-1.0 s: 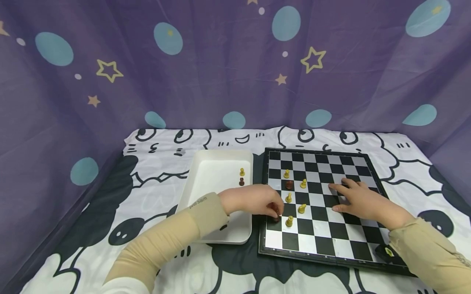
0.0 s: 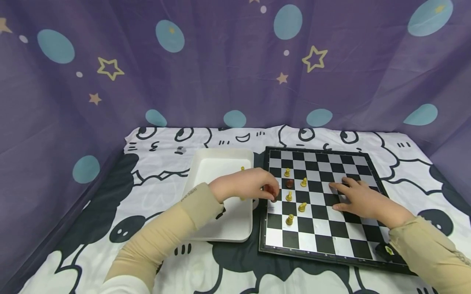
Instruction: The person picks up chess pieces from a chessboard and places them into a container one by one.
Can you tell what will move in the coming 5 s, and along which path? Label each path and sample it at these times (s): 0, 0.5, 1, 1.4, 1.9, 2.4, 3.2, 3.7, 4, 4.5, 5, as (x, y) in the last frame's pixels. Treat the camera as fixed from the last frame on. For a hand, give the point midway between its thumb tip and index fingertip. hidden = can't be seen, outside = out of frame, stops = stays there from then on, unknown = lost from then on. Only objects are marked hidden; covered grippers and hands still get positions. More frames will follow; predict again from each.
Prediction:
dark red chess pawn: (274, 198) (268, 195) (255, 191) (244, 185) (235, 177) (234, 172) stops
left hand: (270, 200) (265, 198) (251, 192) (240, 187) (232, 178) (231, 172) stops

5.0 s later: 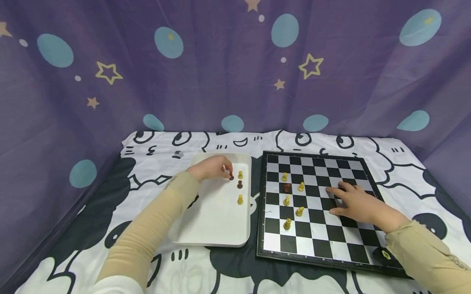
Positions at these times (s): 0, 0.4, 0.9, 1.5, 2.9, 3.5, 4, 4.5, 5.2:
left hand: (226, 176) (225, 173) (228, 172) (239, 171) (279, 174) (281, 177) (281, 177) (280, 177) (276, 172)

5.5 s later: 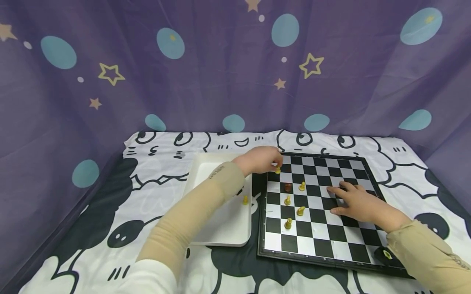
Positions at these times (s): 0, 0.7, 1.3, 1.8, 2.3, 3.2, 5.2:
yellow chess pawn: (277, 170) (266, 171) (253, 174) (241, 178) (231, 180) (232, 185) (231, 186)
left hand: (273, 171) (260, 172) (249, 175) (235, 179) (226, 180) (226, 185) (229, 177)

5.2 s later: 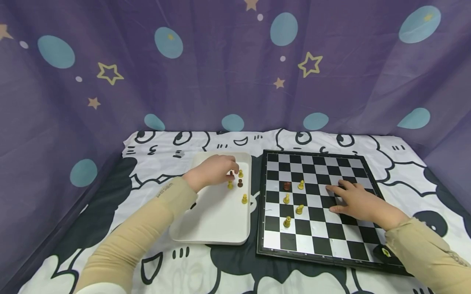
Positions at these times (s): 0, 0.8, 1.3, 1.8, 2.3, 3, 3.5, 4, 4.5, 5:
left hand: (229, 176) (246, 173) (265, 173) (275, 177) (281, 183) (282, 187) (282, 187) (282, 187) (282, 184) (279, 183)

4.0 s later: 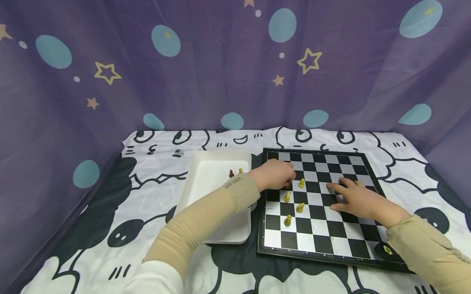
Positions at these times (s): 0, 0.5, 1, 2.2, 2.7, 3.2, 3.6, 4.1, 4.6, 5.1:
dark red chess piece: (287, 185) (287, 183) (284, 182) (264, 181) (255, 181) (244, 184) (237, 190) (233, 195) stops
left hand: (282, 185) (282, 182) (279, 182) (259, 181) (249, 181) (239, 186) (233, 191) (228, 195) stops

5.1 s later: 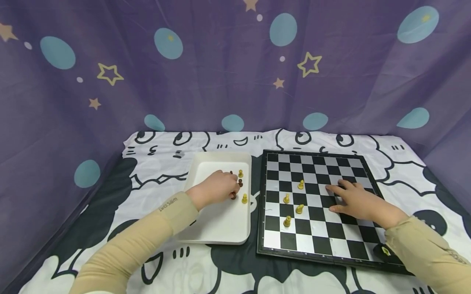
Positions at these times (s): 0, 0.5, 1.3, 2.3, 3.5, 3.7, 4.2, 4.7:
left hand: (228, 196) (231, 194) (242, 190) (266, 191) (281, 196) stops

